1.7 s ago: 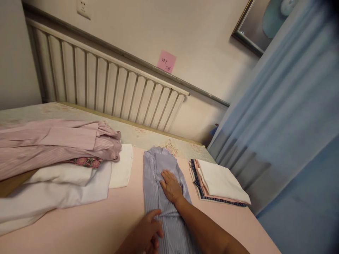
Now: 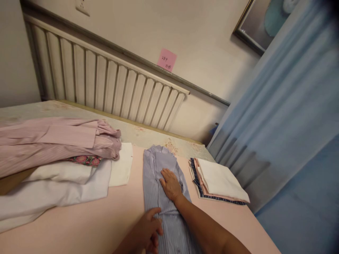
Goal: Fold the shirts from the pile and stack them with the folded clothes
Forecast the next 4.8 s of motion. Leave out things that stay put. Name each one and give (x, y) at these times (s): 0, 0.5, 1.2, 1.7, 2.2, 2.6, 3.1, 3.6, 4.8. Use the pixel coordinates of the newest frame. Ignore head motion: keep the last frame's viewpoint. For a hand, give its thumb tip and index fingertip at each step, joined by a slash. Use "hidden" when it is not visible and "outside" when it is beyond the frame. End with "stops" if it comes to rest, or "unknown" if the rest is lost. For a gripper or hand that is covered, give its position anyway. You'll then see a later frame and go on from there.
left hand: (162, 218)/(159, 210) (163, 217)/(160, 209) (162, 217)/(159, 209) (162, 218)/(160, 209) (159, 218)/(159, 210) (146, 224)/(146, 215) outside/(148, 246) outside/(154, 253) outside
right hand: (161, 179)/(161, 171) (161, 179)/(160, 171) (161, 179)/(161, 171) (161, 179)/(161, 171) (177, 199)/(176, 185) (206, 231)/(203, 215) (207, 233)/(202, 220) (208, 234)/(202, 221) outside/(207, 249)

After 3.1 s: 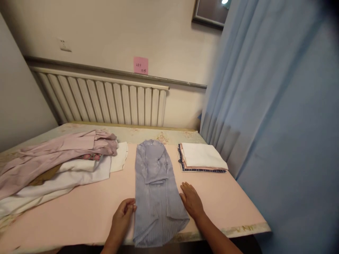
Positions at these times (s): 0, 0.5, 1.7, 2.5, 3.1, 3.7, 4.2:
blue striped shirt: (157, 188) (157, 188) (157, 188) (157, 187) (156, 206) (154, 183) (153, 183)
left hand: (135, 202)/(135, 201) (138, 207)/(138, 204) (130, 243)/(149, 222) (132, 239)/(148, 223) unknown
right hand: (182, 193)/(180, 186) (183, 194)/(180, 187) (184, 211)/(180, 202) (185, 214)/(178, 211) (194, 242)/(186, 243) (173, 170)/(171, 174) (172, 176)/(171, 171)

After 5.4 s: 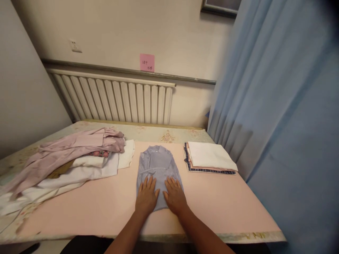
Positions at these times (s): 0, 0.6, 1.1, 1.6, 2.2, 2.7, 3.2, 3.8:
left hand: (158, 189)/(155, 179) (154, 184)/(151, 174) (153, 184)/(151, 175) (159, 195)/(160, 185) (158, 195)/(159, 184) (158, 195)/(159, 184) stops

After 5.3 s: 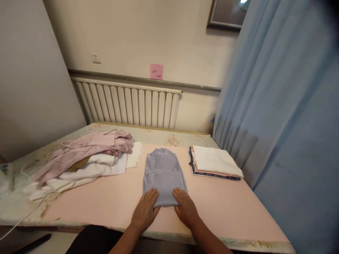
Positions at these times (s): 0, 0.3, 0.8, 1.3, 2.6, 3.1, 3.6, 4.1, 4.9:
blue striped shirt: (164, 177) (164, 177) (164, 178) (164, 177) (164, 177) (164, 178) (164, 178) (164, 177) (166, 197)
left hand: (157, 205)/(160, 193) (157, 205)/(160, 193) (157, 205)/(160, 193) (157, 205)/(160, 193) (157, 205)/(159, 193) (157, 205)/(159, 194) (157, 205)/(159, 193) (155, 204)/(158, 193) (142, 230)/(150, 218)
right hand: (180, 206)/(172, 193) (180, 206)/(172, 193) (181, 206)/(172, 193) (181, 206)/(172, 193) (180, 206)/(172, 193) (181, 206)/(172, 193) (181, 206)/(172, 193) (181, 206)/(172, 193) (195, 226)/(185, 216)

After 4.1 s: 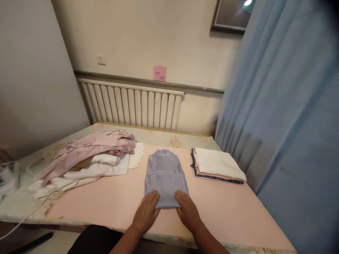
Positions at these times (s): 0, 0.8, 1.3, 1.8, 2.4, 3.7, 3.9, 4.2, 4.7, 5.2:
blue striped shirt: (166, 179) (167, 198) (167, 196) (165, 193) stops
left hand: (156, 206)/(160, 195) (144, 232)/(152, 220) (148, 185)/(150, 185) (148, 171)/(147, 174) (168, 190)/(169, 182) (155, 193)/(154, 184) stops
right hand: (183, 208)/(174, 195) (197, 229)/(187, 219) (186, 183)/(182, 181) (178, 173)/(177, 169) (172, 188)/(169, 180) (175, 192)/(174, 183) stops

